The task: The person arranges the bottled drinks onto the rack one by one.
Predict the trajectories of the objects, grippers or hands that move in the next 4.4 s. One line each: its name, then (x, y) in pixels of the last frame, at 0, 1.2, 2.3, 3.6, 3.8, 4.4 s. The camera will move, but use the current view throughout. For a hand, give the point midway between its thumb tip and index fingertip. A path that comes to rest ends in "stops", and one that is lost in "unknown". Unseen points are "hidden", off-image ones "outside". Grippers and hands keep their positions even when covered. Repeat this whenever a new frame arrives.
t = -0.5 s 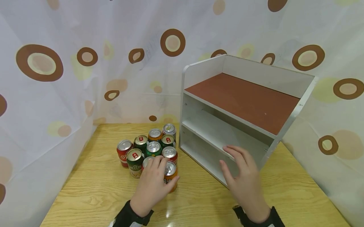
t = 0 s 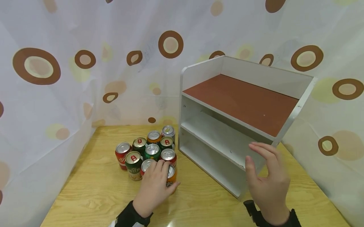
orange Fanta can: (170, 178) (172, 182) (173, 186) (184, 132) (187, 128) (204, 108)
left hand: (179, 171) (179, 178) (182, 179) (193, 124) (196, 119) (214, 99)
right hand: (252, 149) (298, 126) (289, 119) stops

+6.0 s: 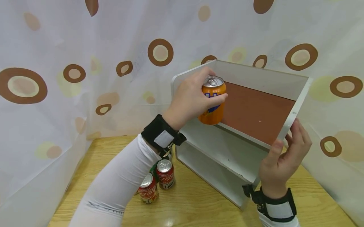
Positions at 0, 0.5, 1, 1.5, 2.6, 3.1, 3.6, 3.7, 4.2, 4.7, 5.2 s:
orange Fanta can: (212, 101) (215, 99) (217, 97) (221, 95) (220, 95) (224, 95) (237, 98) (240, 98) (252, 101) (262, 104) (270, 106)
left hand: (224, 88) (221, 86) (223, 86) (226, 84) (219, 96) (223, 97) (234, 101) (237, 102) (247, 106) (256, 111) (263, 113)

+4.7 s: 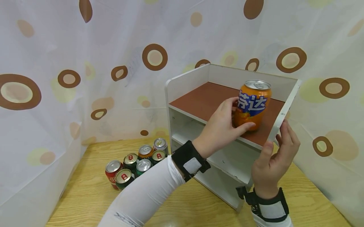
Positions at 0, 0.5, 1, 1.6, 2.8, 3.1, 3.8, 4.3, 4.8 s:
orange Fanta can: (253, 105) (260, 107) (263, 108) stops
left hand: (248, 112) (254, 115) (256, 115) (258, 115) (203, 129) (187, 147) (158, 165) (157, 174) (156, 177)

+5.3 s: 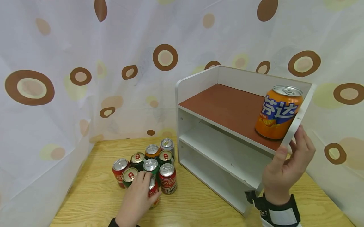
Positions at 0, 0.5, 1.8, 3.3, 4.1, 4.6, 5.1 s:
red and yellow Coca-Cola can: (152, 192) (151, 193) (151, 192) (155, 161) (169, 144) (179, 128) (184, 119)
left hand: (162, 181) (162, 184) (162, 187) (162, 153) (173, 133) (183, 117) (191, 108)

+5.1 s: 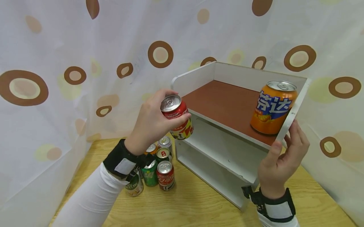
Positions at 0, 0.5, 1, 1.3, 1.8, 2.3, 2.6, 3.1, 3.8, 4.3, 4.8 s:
red and yellow Coca-Cola can: (177, 117) (186, 112) (191, 106) (191, 104) (194, 99) (200, 99) (201, 98) (203, 97) (204, 95) (207, 93) (207, 93)
left hand: (187, 106) (197, 101) (202, 95) (201, 92) (204, 87) (210, 87) (211, 84) (212, 80) (212, 82) (215, 80) (211, 89)

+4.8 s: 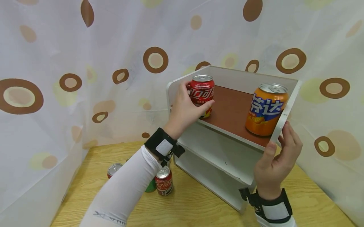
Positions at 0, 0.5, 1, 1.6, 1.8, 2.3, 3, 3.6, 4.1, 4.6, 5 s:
red and yellow Coca-Cola can: (202, 96) (202, 96) (203, 95) (204, 95) (204, 95) (209, 96) (217, 97) (229, 99) (236, 101) stops
left hand: (206, 92) (204, 97) (204, 96) (203, 100) (202, 100) (207, 101) (215, 103) (225, 106) (232, 107) (233, 108) (225, 104)

